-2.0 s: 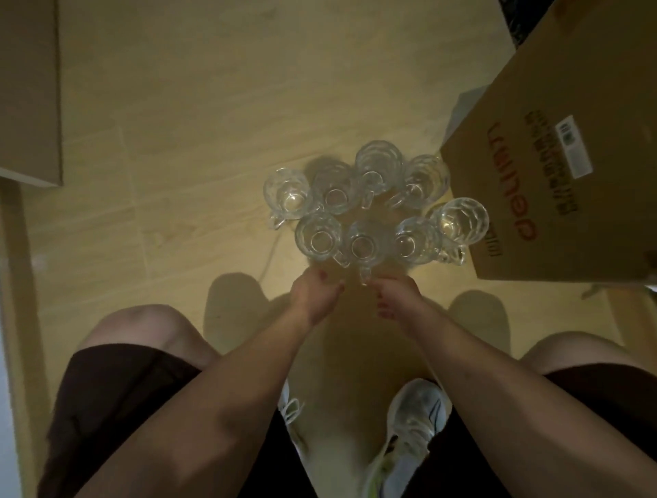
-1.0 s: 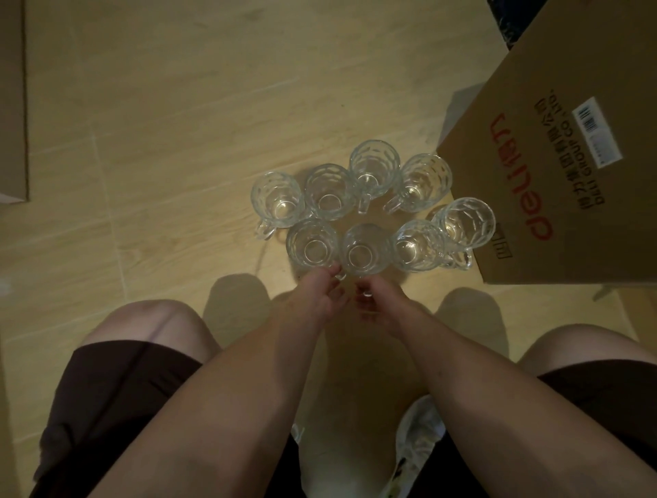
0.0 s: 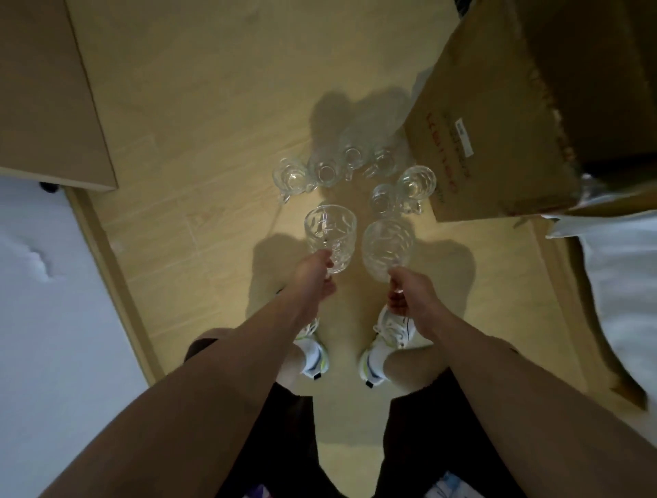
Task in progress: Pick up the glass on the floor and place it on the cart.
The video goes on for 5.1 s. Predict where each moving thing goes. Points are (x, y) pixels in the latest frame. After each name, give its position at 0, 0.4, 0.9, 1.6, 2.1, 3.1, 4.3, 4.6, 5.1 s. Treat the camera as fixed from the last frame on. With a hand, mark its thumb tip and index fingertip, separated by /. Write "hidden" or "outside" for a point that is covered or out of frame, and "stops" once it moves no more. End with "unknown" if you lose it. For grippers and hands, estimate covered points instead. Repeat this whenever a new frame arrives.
clear dimpled glass mug: (331, 236) (375, 82) hidden hidden hidden hidden hidden hidden hidden
clear dimpled glass mug: (388, 249) (587, 106) hidden hidden hidden hidden hidden hidden hidden
left hand: (329, 252)/(333, 266) (339, 130)/(348, 164) unknown
right hand: (388, 272)/(393, 285) (575, 184)/(576, 240) unknown

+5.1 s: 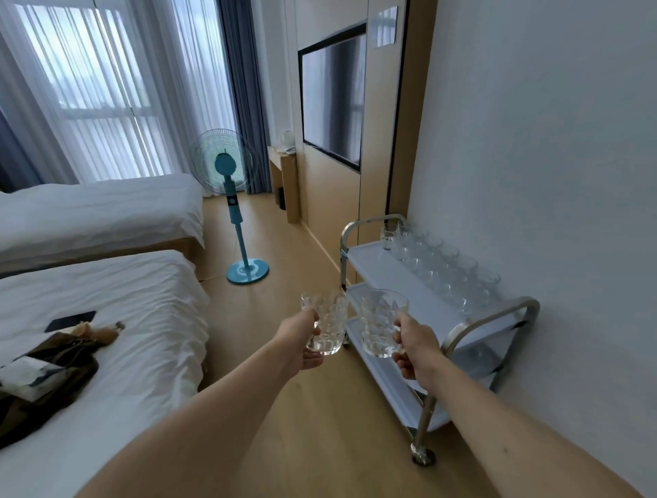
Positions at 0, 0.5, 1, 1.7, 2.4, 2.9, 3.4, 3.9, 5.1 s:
clear dimpled glass mug: (324, 321) (314, 305) (320, 260) (333, 241) (338, 235) (351, 237) (366, 241) (373, 240) (372, 224)
clear dimpled glass mug: (383, 322) (363, 311) (359, 265) (365, 256) (355, 247) (369, 247) (380, 249) (385, 246) (382, 232)
left hand: (316, 321)/(320, 335) (307, 301)/(310, 314) (315, 254)/(315, 265) (330, 238)/(331, 243) (336, 234)/(335, 239) (348, 244)/(349, 244) (361, 248)/(363, 253) (369, 247)/(368, 252) (370, 230)/(371, 232)
right hand: (397, 319)/(397, 338) (373, 308)/(370, 322) (366, 263)/(365, 272) (370, 255)/(368, 262) (358, 251)/(353, 256) (369, 256)/(365, 260) (379, 262)/(374, 263) (384, 255)/(378, 261) (378, 243)/(392, 250)

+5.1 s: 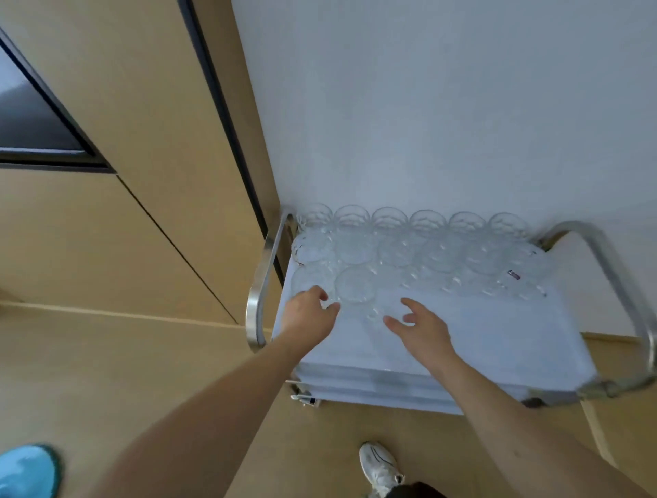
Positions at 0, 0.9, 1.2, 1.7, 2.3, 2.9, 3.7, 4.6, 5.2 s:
left hand: (336, 300)/(324, 296) outside outside outside outside outside outside outside outside
right hand: (384, 315)/(400, 298) outside outside outside outside outside unknown

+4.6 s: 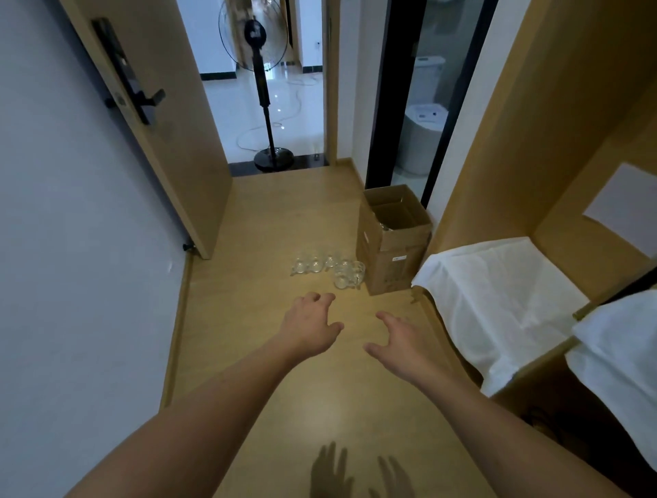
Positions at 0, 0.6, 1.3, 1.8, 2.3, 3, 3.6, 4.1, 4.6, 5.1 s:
clear dimpled glass mug: (342, 278) (342, 278) (342, 278) (342, 278) (342, 278) (342, 278) (340, 278) (336, 280) (322, 249) (296, 142)
clear dimpled glass mug: (356, 273) (356, 273) (356, 273) (356, 273) (356, 273) (356, 273) (358, 275) (358, 280) (353, 252) (328, 148)
left hand: (342, 322)/(330, 294) (353, 255)/(340, 241) (358, 222)/(346, 219) (337, 219)/(330, 218) (344, 255)/(338, 256) (352, 279)/(353, 278) (354, 275)/(355, 276) (344, 277)/(346, 279) (329, 241)/(331, 243) (296, 129)/(298, 132)
right hand: (362, 343)/(377, 313) (370, 264)/(381, 249) (370, 234)/(377, 231) (351, 229)/(362, 229) (352, 254)/(360, 255) (356, 277)/(359, 282) (354, 278)/(353, 281) (353, 284)/(353, 284) (351, 251)/(351, 252) (332, 138)/(329, 142)

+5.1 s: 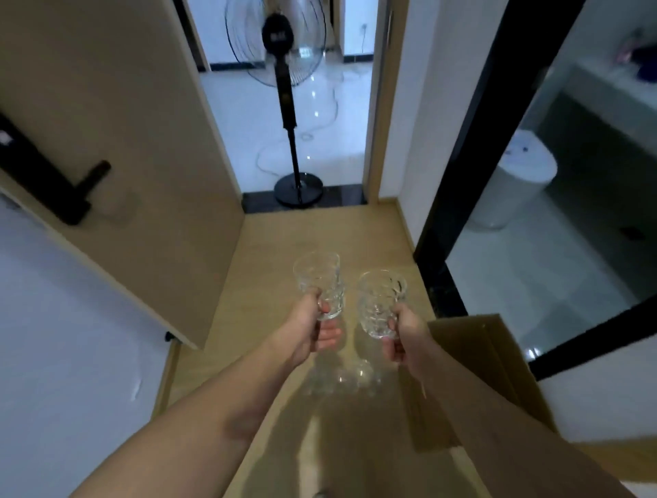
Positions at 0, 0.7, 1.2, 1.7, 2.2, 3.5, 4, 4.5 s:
clear dimpled glass mug: (320, 284) (155, 177) outside hidden hidden hidden hidden hidden
clear dimpled glass mug: (382, 303) (283, 166) (114, 294) hidden hidden hidden hidden hidden
left hand: (320, 293)/(325, 307) (139, 187)/(160, 213) outside unknown
right hand: (393, 309)/(389, 325) (302, 160)/(306, 182) (135, 277)/(161, 302) unknown

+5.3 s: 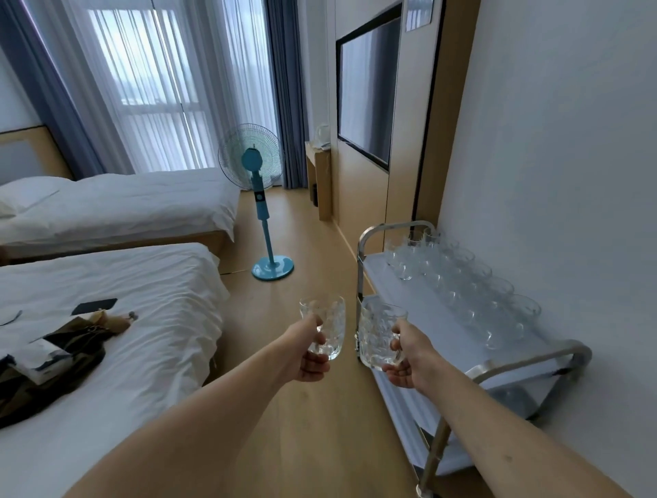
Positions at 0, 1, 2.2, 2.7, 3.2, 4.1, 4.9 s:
clear dimpled glass mug: (323, 327) (353, 276) (395, 273) (410, 276) (418, 274) (413, 255) hidden
clear dimpled glass mug: (382, 336) (385, 299) (416, 284) (427, 284) (432, 282) (421, 269) hidden
left hand: (322, 325)/(326, 343) (351, 276)/(348, 288) (391, 279)/(387, 287) (406, 287)/(406, 296) (413, 285)/(412, 293) (406, 261)/(410, 263) (411, 314)/(438, 318)
right hand: (393, 331)/(392, 347) (389, 301)/(387, 308) (418, 301)/(413, 302) (425, 305)/(418, 305) (427, 302)/(421, 300) (413, 290)/(427, 302) (396, 352)/(423, 378)

